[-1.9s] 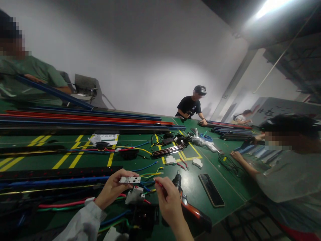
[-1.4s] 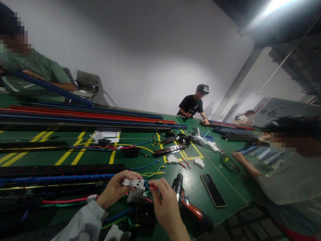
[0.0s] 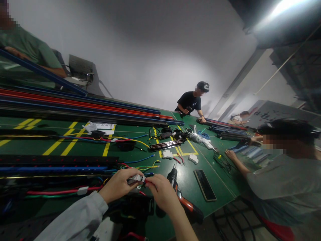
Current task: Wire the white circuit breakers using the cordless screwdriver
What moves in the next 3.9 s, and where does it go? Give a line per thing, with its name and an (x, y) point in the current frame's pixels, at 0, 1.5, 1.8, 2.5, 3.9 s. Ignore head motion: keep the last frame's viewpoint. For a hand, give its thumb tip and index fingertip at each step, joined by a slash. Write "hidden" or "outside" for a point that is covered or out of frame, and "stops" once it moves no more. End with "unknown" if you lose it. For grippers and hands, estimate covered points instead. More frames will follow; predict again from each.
white circuit breaker: (137, 179) (140, 177) (140, 171) (140, 170) (140, 172)
black and orange cordless screwdriver: (180, 197) (180, 197) (180, 197) hidden (169, 177)
short red wire: (147, 182) (151, 182) (151, 174) (149, 171) (147, 176)
left hand: (140, 182)/(144, 176) (146, 182)/(147, 180) (146, 174)/(146, 173) (144, 171)/(145, 171) (143, 176)/(142, 175)
right hand: (149, 183)/(145, 181) (149, 183)/(152, 178) (166, 181)/(169, 169) unknown

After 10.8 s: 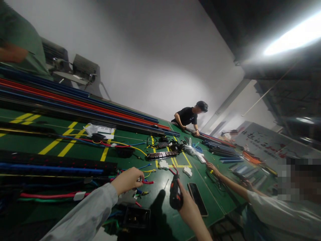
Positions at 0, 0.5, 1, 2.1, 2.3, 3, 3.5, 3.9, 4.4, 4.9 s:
black and orange cordless screwdriver: (177, 199) (167, 206) (175, 204) (175, 204) (175, 204) (175, 204) (175, 204) (175, 204) (168, 207) (188, 201)
right hand: (179, 200)/(180, 179) (173, 211)/(169, 187) (148, 186)/(146, 186) (148, 186)/(145, 186) (148, 186)/(145, 185) (149, 186)/(147, 187) (147, 188)/(145, 188) (150, 194)/(147, 184) (174, 219)/(174, 195) (183, 201)/(182, 190)

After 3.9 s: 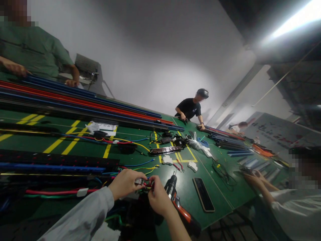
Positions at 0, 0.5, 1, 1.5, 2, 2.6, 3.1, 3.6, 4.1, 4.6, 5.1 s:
white circuit breaker: (140, 181) (139, 176) stops
black and orange cordless screwdriver: (175, 201) (171, 204) (192, 199) (183, 187) (175, 183) (165, 172) (166, 173) stops
left hand: (144, 185)/(147, 178) (143, 180)/(143, 174) (142, 179)/(141, 175) (142, 180)/(141, 176) stops
right hand: (152, 191)/(148, 180) (178, 216)/(177, 191) (186, 198)/(186, 187) (176, 193)/(174, 186) (170, 190)/(164, 167) (163, 180)/(162, 178) (161, 179)/(160, 177) (159, 183)/(158, 179) stops

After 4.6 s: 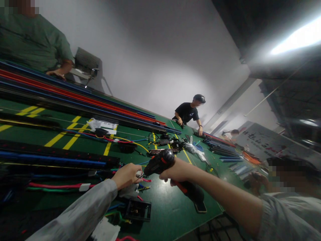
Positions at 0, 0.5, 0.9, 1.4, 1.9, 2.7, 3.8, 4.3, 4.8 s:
black and orange cordless screwdriver: (172, 171) (172, 171) (172, 172) (173, 172) (173, 171) (175, 171) (176, 170) (188, 173) (180, 185)
right hand: (163, 179)/(162, 176) (163, 179)/(163, 177) (164, 179)/(164, 177) (164, 180)/(164, 177) (163, 179)/(164, 177) (165, 178)/(164, 175) (166, 177)/(165, 174) (176, 179)/(174, 173) unknown

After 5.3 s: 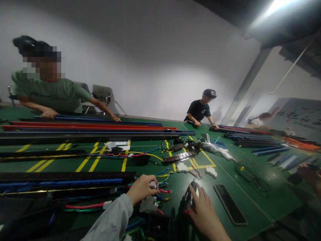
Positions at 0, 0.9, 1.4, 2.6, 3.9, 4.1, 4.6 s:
white circuit breaker: (153, 185) (153, 183) (153, 187) (148, 189) (144, 191) (144, 191) (148, 189)
left hand: (159, 191)/(157, 186) (159, 190)/(157, 184) (155, 191)/(157, 182) (150, 193)/(151, 184) (146, 194)/(149, 185) (146, 194)/(149, 185) (150, 193)/(152, 184)
right hand: (190, 207)/(187, 186) (164, 189)/(159, 189) (164, 189)/(160, 189) (162, 189)/(159, 183) (156, 194)/(154, 192) (157, 195)/(154, 191) (163, 189)/(160, 187)

